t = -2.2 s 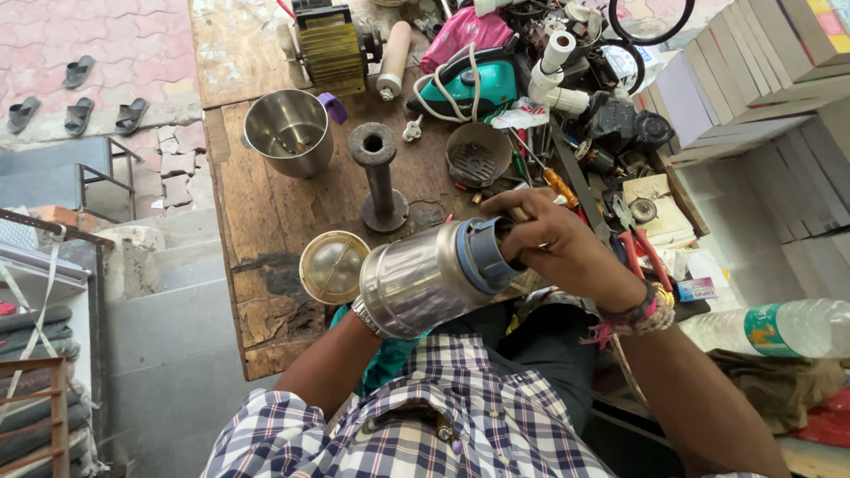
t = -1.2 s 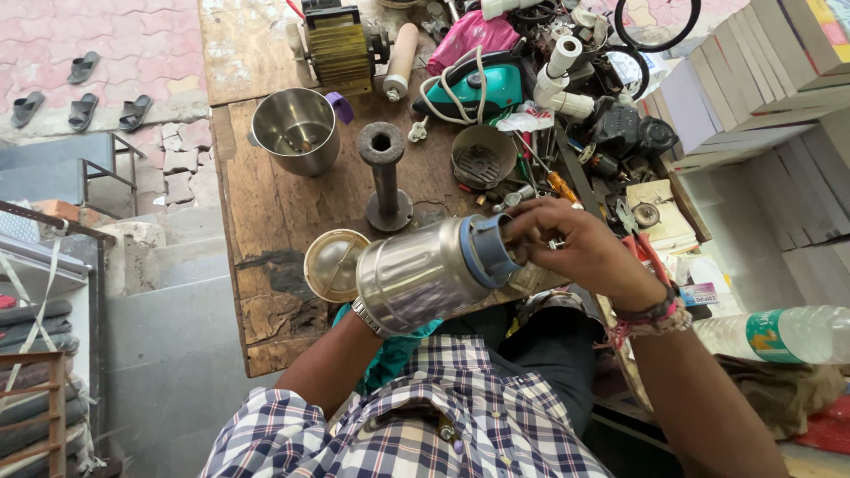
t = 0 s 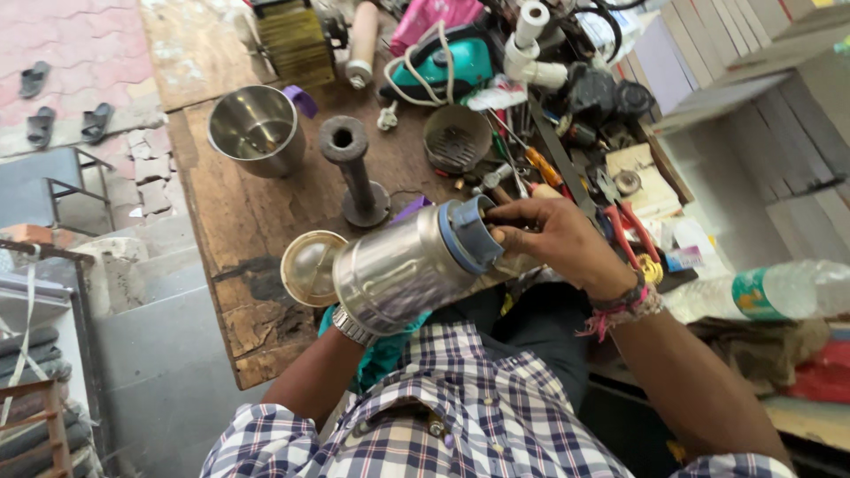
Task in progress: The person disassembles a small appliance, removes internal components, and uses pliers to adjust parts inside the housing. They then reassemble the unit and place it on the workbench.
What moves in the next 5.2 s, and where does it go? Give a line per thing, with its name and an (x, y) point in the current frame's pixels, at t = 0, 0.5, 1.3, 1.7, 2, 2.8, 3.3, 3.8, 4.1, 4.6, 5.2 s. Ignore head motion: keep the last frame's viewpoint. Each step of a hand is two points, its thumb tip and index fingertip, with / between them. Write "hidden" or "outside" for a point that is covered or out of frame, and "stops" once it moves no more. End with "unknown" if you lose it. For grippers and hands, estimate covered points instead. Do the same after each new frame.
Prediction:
large steel mixer jar with blue base and purple handle: (412, 266) (408, 267) (413, 267) (405, 268) (399, 266) (420, 272) (435, 279) (446, 244) (506, 264) (520, 245) (520, 245)
right hand: (493, 237)/(488, 219) (496, 246)/(481, 228) (498, 244)/(493, 237) (495, 244)/(480, 224) (493, 242)/(478, 232) (502, 219)/(474, 206) (482, 273)/(544, 182) (542, 199)/(526, 184) (539, 206)/(501, 192) (529, 201)/(492, 190) (541, 195)/(504, 186)

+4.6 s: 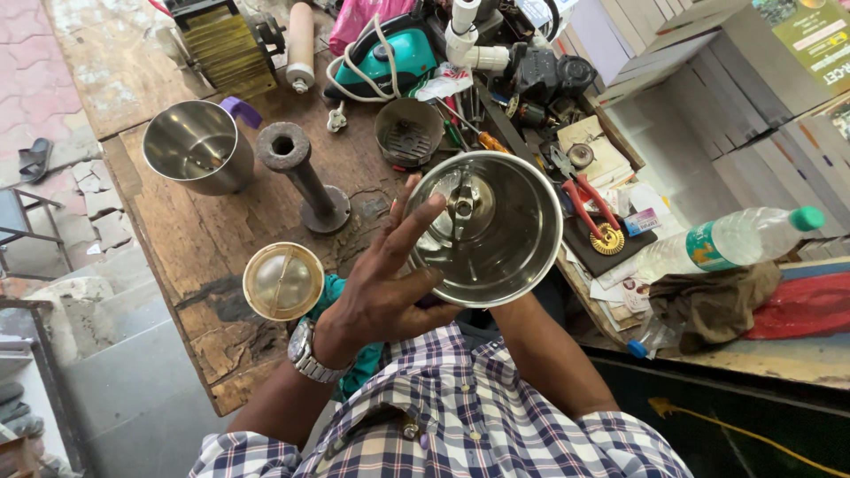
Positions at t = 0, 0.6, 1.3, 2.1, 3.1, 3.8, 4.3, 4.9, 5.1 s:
large steel mixer jar with blue base and purple handle: (482, 230) (481, 230) (408, 270) (401, 266) (414, 265) (431, 219) (113, 71) (154, 115) (167, 114)
left hand: (463, 305)/(441, 277) (462, 307)/(437, 272) (447, 294)/(447, 261) (446, 289)/(440, 227) (401, 239)/(437, 216) (424, 297)/(420, 275) (185, 87)/(166, 69) (109, 110)/(77, 117) (94, 115)/(113, 105)
right hand: (488, 185)/(450, 179) (498, 178)/(462, 174) (474, 223)/(466, 211) (497, 275)/(437, 177) (495, 266)/(479, 161) (526, 219)/(489, 198) (462, 291)/(486, 234) (467, 293)/(475, 252) (481, 286)/(490, 253)

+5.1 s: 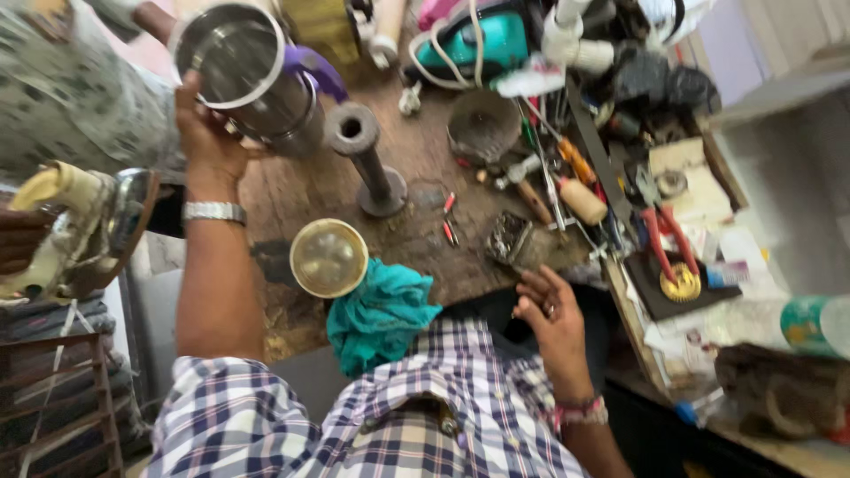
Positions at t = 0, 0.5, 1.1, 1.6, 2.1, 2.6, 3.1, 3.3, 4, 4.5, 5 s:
large steel mixer jar with blue base and purple handle: (250, 74) (349, 50) (359, 66) stops
small white grinder jar: (329, 260) (329, 260) (328, 255) (339, 245) (433, 222) (422, 221) (475, 259) (481, 259) (483, 265) (491, 264) (545, 290)
clear domed lid: (328, 256) (328, 256) (327, 246) (340, 242) (435, 216) (424, 215) (459, 240) (465, 242) (461, 252) (457, 253) (440, 217)
small red metal-tipped piece: (449, 203) (449, 203) (449, 203) (446, 205) (459, 199) (472, 193) stops
left hand: (187, 66)/(206, 56) (279, 18)/(301, 46) (377, 270)/(354, 241) (375, 265)/(333, 205) (462, 255)/(446, 194) (445, 253)/(429, 187) (475, 289)/(476, 208) (481, 288)/(483, 208) (473, 234)/(473, 217) (460, 217)/(446, 224) (460, 182)/(457, 175)
right hand: (525, 301)/(542, 267) (550, 274)/(573, 251) (464, 280)/(461, 263) (452, 202)/(452, 201) (467, 218)/(467, 207) (474, 257)/(482, 231) (526, 254)/(494, 243) (528, 262)/(502, 239) (537, 253)/(502, 237) (548, 254)/(515, 240) (609, 294)/(565, 283)

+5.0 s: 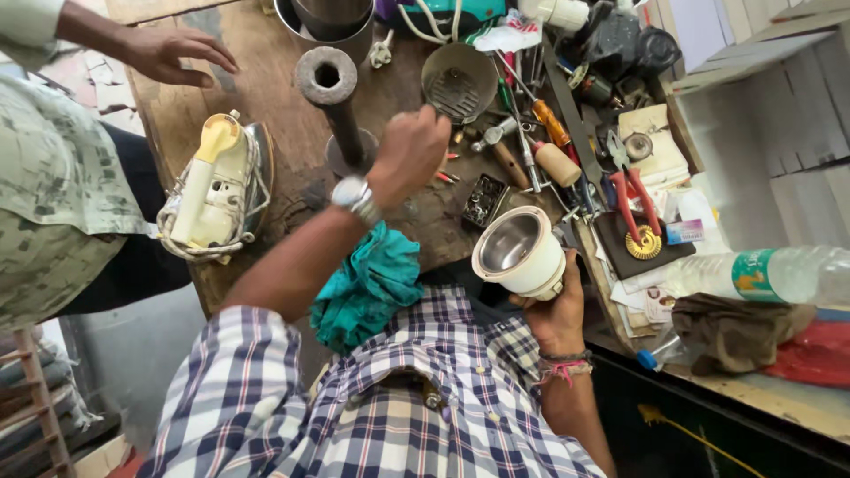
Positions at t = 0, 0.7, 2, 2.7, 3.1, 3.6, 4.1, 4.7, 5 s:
small white grinder jar: (521, 252) (480, 215) (502, 231) (513, 214) (488, 219) (456, 244) (459, 247) (454, 250) (432, 254)
clear domed lid: (418, 178) (389, 126) stops
teal cloth: (368, 285) (368, 285) (368, 285) (364, 281) (439, 240) (431, 275) (414, 266) (401, 255) (374, 245)
left hand: (434, 145)/(431, 137) (472, 268)/(463, 220) (476, 264)/(480, 236) (371, 280)/(388, 259) (429, 248)/(426, 198) (422, 258)/(423, 251) (418, 268)/(440, 232) (424, 259)/(431, 242) (385, 233)/(410, 225)
right hand: (578, 255)/(537, 246) (484, 223)/(470, 195) (519, 198)/(487, 183) (549, 201)/(515, 185) (527, 206)/(489, 193) (489, 233)/(457, 222) (495, 232)/(471, 219) (482, 237)/(471, 226) (485, 249)/(465, 230)

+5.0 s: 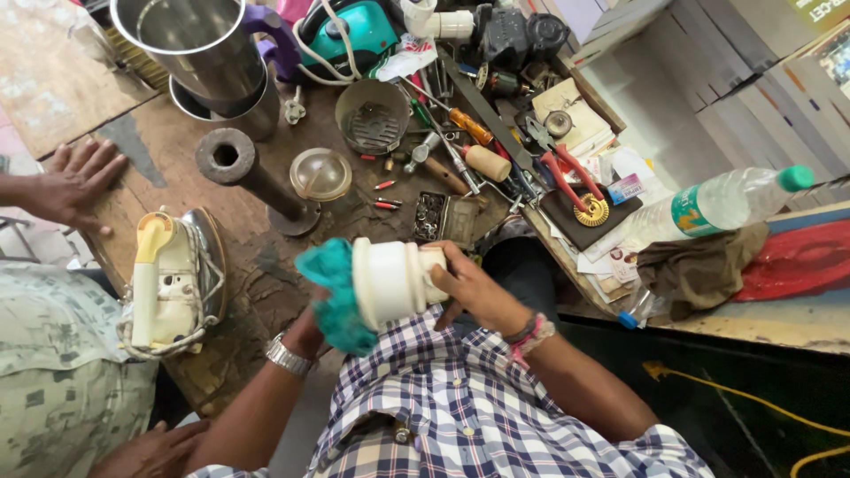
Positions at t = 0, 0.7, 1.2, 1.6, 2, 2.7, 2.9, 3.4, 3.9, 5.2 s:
small white grinder jar: (396, 281) (352, 261) (365, 245) (364, 245) (370, 253) (347, 253) (299, 260) (322, 258) (341, 258) (316, 251)
teal cloth: (333, 292) (311, 298) (318, 281) (317, 282) (317, 284) (299, 294) (263, 312) (282, 307) (297, 300) (271, 300)
red-handled pliers: (563, 166) (554, 154) (532, 184) (438, 167) (412, 163) (436, 176) (418, 263) (361, 281) (361, 281) (372, 279)
left hand: (346, 276)/(369, 260) (310, 241)/(362, 221) (317, 236)/(364, 210) (329, 235)/(371, 206) (372, 276)/(377, 229) (299, 248)/(340, 223) (244, 249)/(291, 218) (276, 239)/(322, 210) (300, 241)/(345, 215) (330, 259)/(313, 224)
right hand: (440, 263)/(421, 249) (556, 174)/(566, 157) (543, 221)/(524, 210) (464, 174)/(441, 149) (450, 178)/(409, 153) (478, 206)/(455, 180) (435, 271)/(435, 257) (464, 200)/(410, 202) (376, 287)/(378, 239) (396, 299)/(384, 263)

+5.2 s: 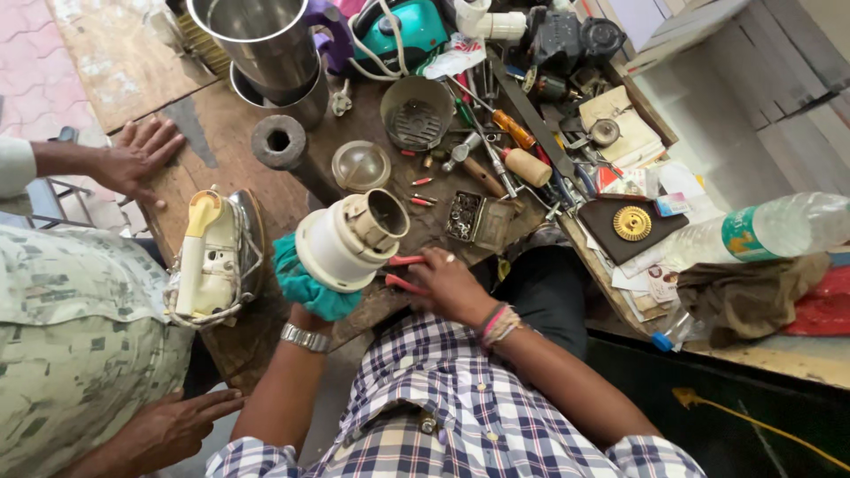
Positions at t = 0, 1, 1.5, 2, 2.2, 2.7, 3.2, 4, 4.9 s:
small white grinder jar: (351, 240) (381, 232) (381, 236) (397, 258) (389, 262) (409, 342) (412, 351) (349, 290) (393, 297)
teal cloth: (305, 283) (330, 268) (329, 271) (338, 292) (331, 298) (353, 361) (351, 368) (303, 325) (328, 317)
red-handled pliers: (402, 272) (495, 179) (466, 183) (487, 203) (478, 211) (483, 298) (502, 317) (493, 279) (446, 227)
left hand: (364, 250)/(351, 214) (329, 220)/(371, 200) (336, 215)/(383, 197) (382, 291)/(388, 248) (380, 297)/(387, 257) (389, 363)/(402, 331) (389, 375)/(405, 348) (336, 295)/(343, 269) (358, 308)/(365, 278)
right hand: (422, 295)/(413, 258) (524, 193)/(516, 166) (492, 176)/(463, 144) (510, 212)/(504, 192) (493, 224)/(485, 201) (497, 318)/(486, 297) (511, 356)/(500, 341) (490, 309)/(483, 304) (431, 287)/(418, 258)

